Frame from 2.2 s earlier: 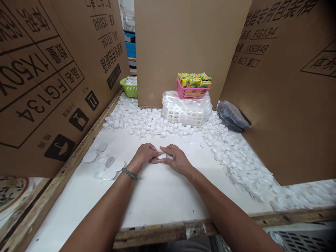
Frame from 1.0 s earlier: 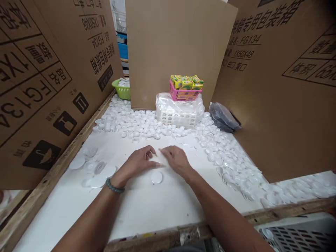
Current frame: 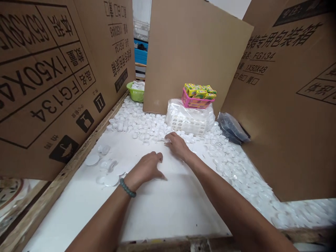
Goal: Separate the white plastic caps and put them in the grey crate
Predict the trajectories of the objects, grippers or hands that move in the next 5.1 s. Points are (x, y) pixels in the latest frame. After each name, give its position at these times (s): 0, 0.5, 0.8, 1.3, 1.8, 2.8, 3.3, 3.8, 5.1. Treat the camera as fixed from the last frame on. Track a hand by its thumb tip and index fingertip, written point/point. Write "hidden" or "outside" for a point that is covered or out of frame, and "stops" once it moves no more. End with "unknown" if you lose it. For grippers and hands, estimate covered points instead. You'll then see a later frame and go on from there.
white plastic cap: (167, 141) (170, 148) (173, 152) (163, 158) (168, 158) (164, 162) (167, 166) (166, 166) hidden
left hand: (166, 178)/(162, 164) (165, 169)/(163, 160) (166, 163)/(165, 155) (163, 162)/(165, 151) (169, 159)/(166, 155) (167, 159)/(159, 157) (170, 163)/(161, 158) (168, 162)/(161, 160) (165, 160)/(161, 154)
right hand: (169, 143)/(166, 140) (171, 151)/(170, 147) (175, 154)/(173, 156) (171, 161)/(166, 167) (171, 155)/(168, 159) (163, 169)/(169, 165) (164, 172)/(165, 164) (164, 171)/(165, 164) (176, 147)/(173, 145)

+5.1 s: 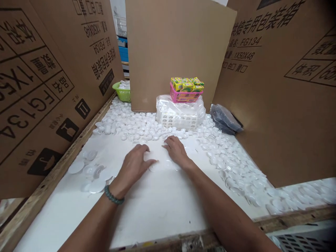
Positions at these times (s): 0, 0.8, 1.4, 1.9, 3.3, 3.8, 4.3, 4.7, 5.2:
white plastic cap: (165, 145) (152, 158) (154, 161) (153, 162) hidden hidden hidden (122, 165) (122, 165)
left hand: (153, 160)/(149, 154) (154, 161)/(154, 154) (156, 156)/(152, 156) (155, 157)/(147, 158) (133, 156)/(134, 157) (139, 154)/(135, 151) (131, 151)/(127, 149) (162, 162)/(159, 158) (159, 162)/(158, 158)
right hand: (166, 144)/(163, 143) (158, 158)/(154, 162) (160, 153)/(157, 149) (152, 163)/(153, 160) (171, 157)/(167, 157) (171, 153)/(164, 151) (135, 144)/(126, 143) (162, 149)/(160, 151) (163, 153)/(163, 158)

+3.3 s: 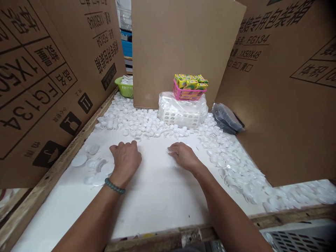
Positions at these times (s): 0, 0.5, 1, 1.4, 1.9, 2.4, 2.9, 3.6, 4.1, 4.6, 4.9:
white plastic cap: hidden hidden hidden (161, 147) (162, 149) (158, 153) (161, 150) (158, 154) (157, 157) stops
left hand: (135, 152)/(136, 152) (140, 149)/(137, 147) (133, 147)/(129, 145) (164, 159)/(161, 154) (161, 158)/(159, 154) (159, 157)/(158, 154) (160, 157)/(158, 153) (161, 153)/(157, 151) (159, 154)/(152, 154) stops
right hand: (172, 153)/(168, 154) (172, 150)/(165, 148) (137, 140)/(128, 138) (164, 145)/(161, 148) (164, 149)/(164, 154) (166, 154)/(163, 160) (164, 151)/(162, 153) (162, 149)/(160, 153) (158, 160)/(156, 156) stops

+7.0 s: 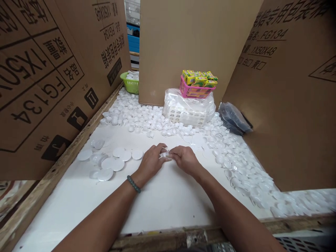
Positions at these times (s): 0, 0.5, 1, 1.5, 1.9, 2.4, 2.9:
white plastic cap: hidden hidden hidden hidden hidden (182, 134) (172, 145)
left hand: (169, 157)/(168, 148) (169, 155)/(162, 152) (169, 156)/(160, 156) (169, 155)/(162, 153) (168, 154)/(161, 153) (152, 150)/(152, 152) (153, 150)/(150, 150)
right hand: (170, 154)/(171, 160) (165, 164)/(167, 159) (166, 162)/(167, 163) (167, 163)/(165, 159) (164, 165)/(163, 158) (181, 136)/(183, 137) (172, 148)/(169, 142)

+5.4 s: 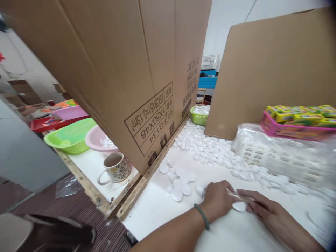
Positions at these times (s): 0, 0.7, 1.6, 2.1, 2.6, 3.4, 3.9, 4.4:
white plastic cap: (239, 205) (241, 205) (242, 209) (245, 228) hidden hidden hidden hidden
white plastic cap: hidden hidden hidden hidden hidden (262, 202) (261, 202) (239, 203)
left hand: (244, 201)/(234, 194) (241, 201)/(231, 196) (247, 209)/(233, 197) (256, 211)/(243, 194) (230, 190)/(230, 188) (231, 190)/(229, 189) (241, 209)/(241, 200) (242, 211)/(243, 197)
right hand: (245, 199)/(238, 192) (238, 210)/(237, 202) (235, 218)/(240, 211) (263, 192)/(254, 187) (276, 208)/(267, 192) (260, 204)/(268, 212) (264, 202)/(267, 210) (249, 210)/(244, 214)

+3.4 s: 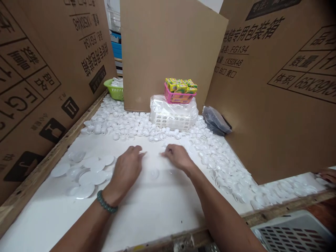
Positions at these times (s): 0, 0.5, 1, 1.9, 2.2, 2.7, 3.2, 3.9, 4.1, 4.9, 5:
white plastic cap: (163, 152) (162, 152) (150, 160) (152, 159) (153, 164) (150, 165) (151, 160) (150, 161) (151, 164) (149, 163) (147, 167)
left hand: (141, 155)/(142, 154) (151, 164)/(151, 157) (152, 166)/(153, 155) (153, 163)/(153, 154) (152, 160)/(149, 158) (152, 160)/(145, 160) (151, 158)/(145, 158) (153, 160)/(146, 159) (153, 161)/(145, 159) (151, 161)/(145, 160) (149, 163)/(145, 161)
right hand: (162, 154)/(166, 156) (164, 152)/(165, 156) (156, 162)/(154, 166) (156, 159)/(154, 164) (155, 159)/(151, 155) (151, 167)/(154, 169) (149, 165)/(149, 159) (146, 165)/(157, 166) (148, 168)/(151, 163) (143, 170)/(154, 167) (148, 162)/(155, 164)

